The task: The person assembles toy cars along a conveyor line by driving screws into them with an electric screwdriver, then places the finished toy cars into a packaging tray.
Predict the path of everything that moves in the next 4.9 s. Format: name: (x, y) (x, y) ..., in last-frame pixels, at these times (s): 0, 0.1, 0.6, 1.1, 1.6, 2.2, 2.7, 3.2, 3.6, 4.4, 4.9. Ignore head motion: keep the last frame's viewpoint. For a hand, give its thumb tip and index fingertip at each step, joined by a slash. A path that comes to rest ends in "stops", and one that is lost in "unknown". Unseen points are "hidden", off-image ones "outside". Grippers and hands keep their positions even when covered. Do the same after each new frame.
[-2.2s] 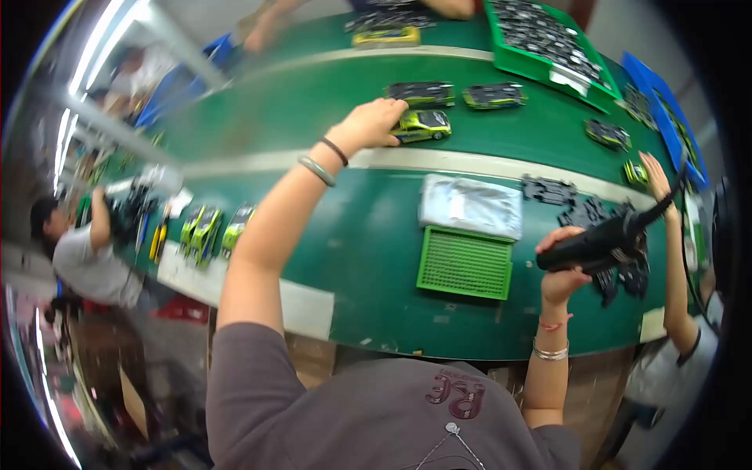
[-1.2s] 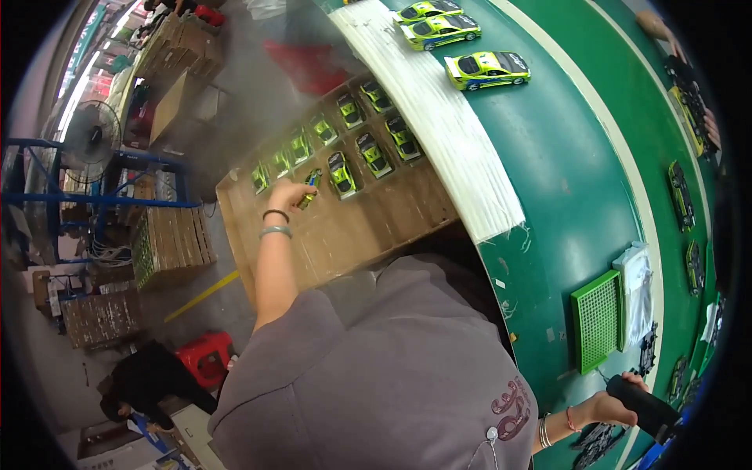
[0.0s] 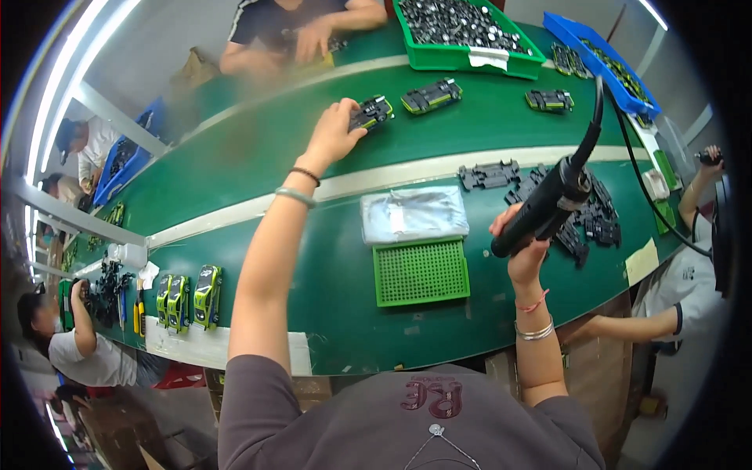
black electric screwdriver: (543, 207) (543, 206) (557, 215) (500, 243) (482, 234) (541, 149) (508, 135) (495, 134) (496, 231) (474, 222) (418, 123)
lime green toy car: (368, 115) (381, 127) (416, 211) (414, 212) (413, 213) (413, 211) (414, 210) (413, 211) (412, 211) (405, 210) (398, 214)
left hand: (362, 131)/(355, 109) (373, 148)/(366, 123) (405, 231)/(418, 200) (406, 232)/(419, 200) (407, 231)/(418, 201) (408, 231)/(418, 202) (406, 233)/(418, 202) (407, 232)/(418, 202) (407, 230)/(418, 200) (397, 230)/(404, 183) (378, 234)/(379, 190)
right hand: (546, 244)/(506, 219) (545, 245)/(504, 221) (573, 256)/(516, 216) (521, 296)/(438, 246) (476, 290)/(418, 243) (570, 198)/(485, 149) (521, 177)/(461, 159) (512, 176)/(456, 159) (529, 290)/(429, 239) (485, 277)/(415, 235) (442, 189)/(372, 155)

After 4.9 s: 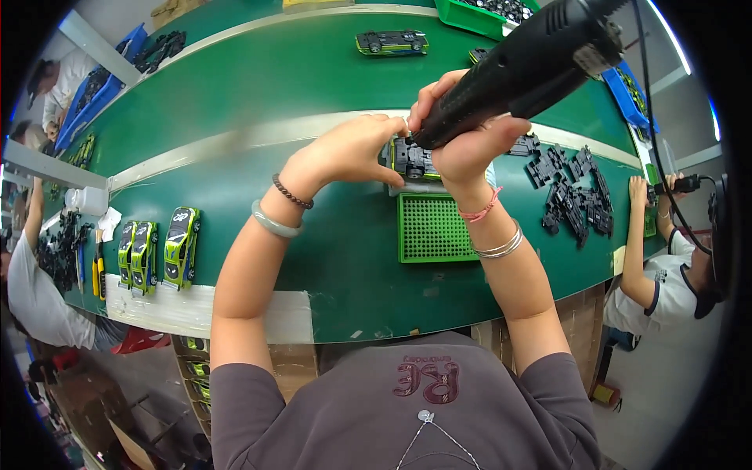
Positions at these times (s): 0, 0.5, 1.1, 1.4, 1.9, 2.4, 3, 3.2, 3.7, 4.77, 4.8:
black electric screwdriver: (517, 70) (465, 66) (452, 63) (602, 180) (581, 217) (577, 215) (571, 190) (571, 183) (549, 173) (535, 238) (535, 238)
lime green toy car: (430, 161) (435, 163) (435, 160) (337, 97) (310, 90) (458, 96) (84, 246) (127, 359) (234, 413) (304, 186) (297, 200)
left hand: (398, 180)/(405, 133) (398, 182)/(409, 140) (398, 182)/(405, 137) (317, 97)/(321, 60) (339, 78)/(335, 51) (451, 109)/(467, 92) (98, 271)/(78, 245) (135, 366)/(115, 353) (239, 420)/(221, 409) (317, 217)/(291, 164) (311, 229)/(281, 172)
right hand: (545, 143)/(435, 89) (475, 107)/(402, 110) (476, 96)/(403, 100) (615, 229)/(561, 154) (585, 250)/(552, 199) (581, 249)/(548, 200) (580, 212)/(546, 173) (583, 199)/(545, 166) (549, 193)/(550, 197) (575, 248)/(582, 231) (578, 250)/(584, 233)

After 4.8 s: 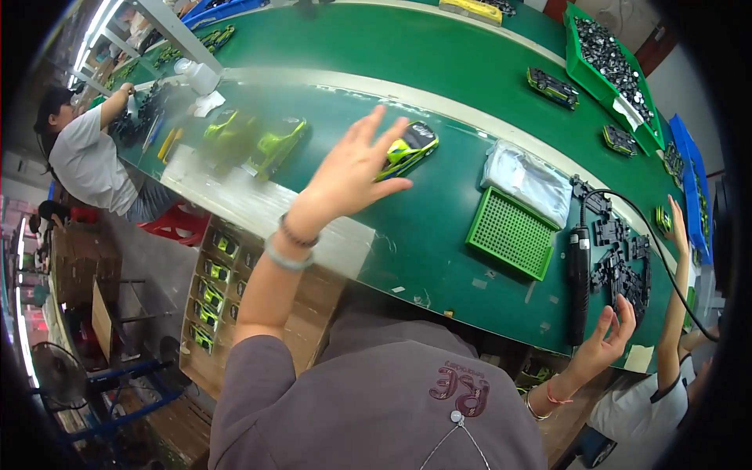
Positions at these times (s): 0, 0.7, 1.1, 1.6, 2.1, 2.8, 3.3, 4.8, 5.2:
lime green toy car: (407, 150) (410, 199) (480, 229) (471, 217) (480, 216) (472, 179) (403, 61) (382, 58) (528, 112)
left hand: (406, 181)/(404, 122) (379, 211)/(387, 183) (467, 235)/(471, 217) (459, 204)/(470, 194) (449, 190)/(482, 198) (423, 148)/(478, 166) (390, 69)/(401, 41) (370, 61)/(386, 42) (516, 121)/(533, 111)
right hand: (610, 308)/(620, 298) (515, 249)/(526, 206) (486, 222)/(485, 198) (490, 228)/(530, 190) (531, 284)/(533, 223) (488, 340)/(512, 263) (528, 290)/(537, 283) (541, 311)/(539, 311) (543, 310)/(539, 311)

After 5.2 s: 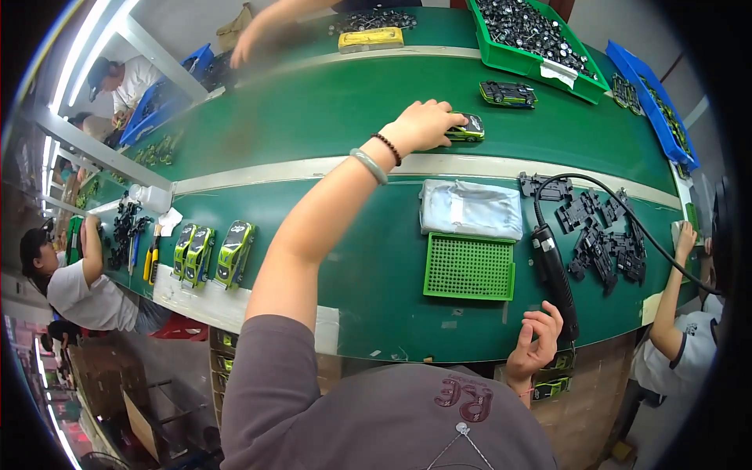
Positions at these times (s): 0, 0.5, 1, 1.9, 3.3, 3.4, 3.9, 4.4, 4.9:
lime green toy car: (456, 127) (170, 197) (244, 437) hidden hidden hidden hidden hidden (268, 421)
lime green toy car: (235, 253) (235, 253) (235, 253) (242, 235) (282, 127) (298, 127) (476, 106) (179, 165) (205, 418)
left hand: (447, 141)/(461, 123) (174, 214)/(166, 189) (252, 434)/(239, 432) (251, 240)/(231, 225) (281, 139)/(281, 117) (297, 136)/(297, 113) (468, 108)/(471, 94) (187, 179)/(177, 166) (216, 411)/(206, 418)
right hand: (526, 322)/(524, 323) (540, 315)/(532, 312) (536, 288)/(522, 278) (457, 330)/(465, 315) (516, 325)/(521, 313) (516, 327)/(522, 318) (517, 326)/(523, 320) (522, 319)/(525, 312) (514, 306)/(519, 296)

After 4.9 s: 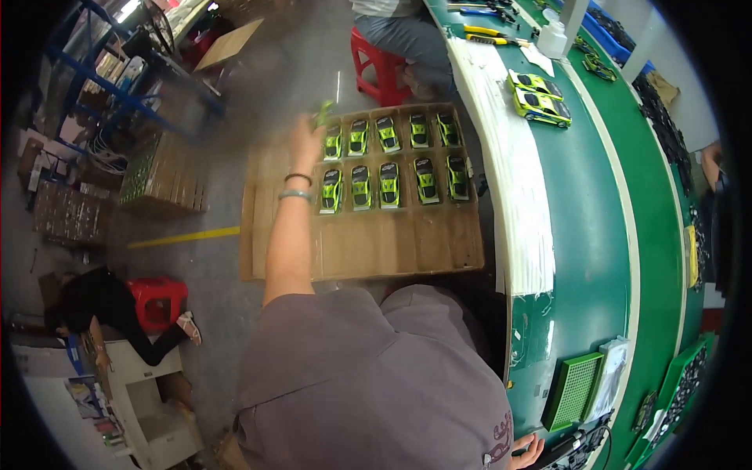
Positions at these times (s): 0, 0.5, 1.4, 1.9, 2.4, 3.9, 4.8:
black electric screwdriver: (562, 450) (562, 450) (548, 451) outside hidden hidden hidden
lime green toy car: (321, 115) (283, 157) hidden hidden (280, 154) stops
left hand: (322, 125)/(308, 114) (274, 132)/(270, 135) (619, 261)/(625, 258) (593, 343)/(602, 340) (585, 344)/(592, 334) (586, 347)/(593, 338) (606, 346)/(606, 341)
right hand: (534, 433)/(537, 433) (540, 442)/(544, 440) (528, 456)/(536, 469) (588, 460)/(587, 466) unknown

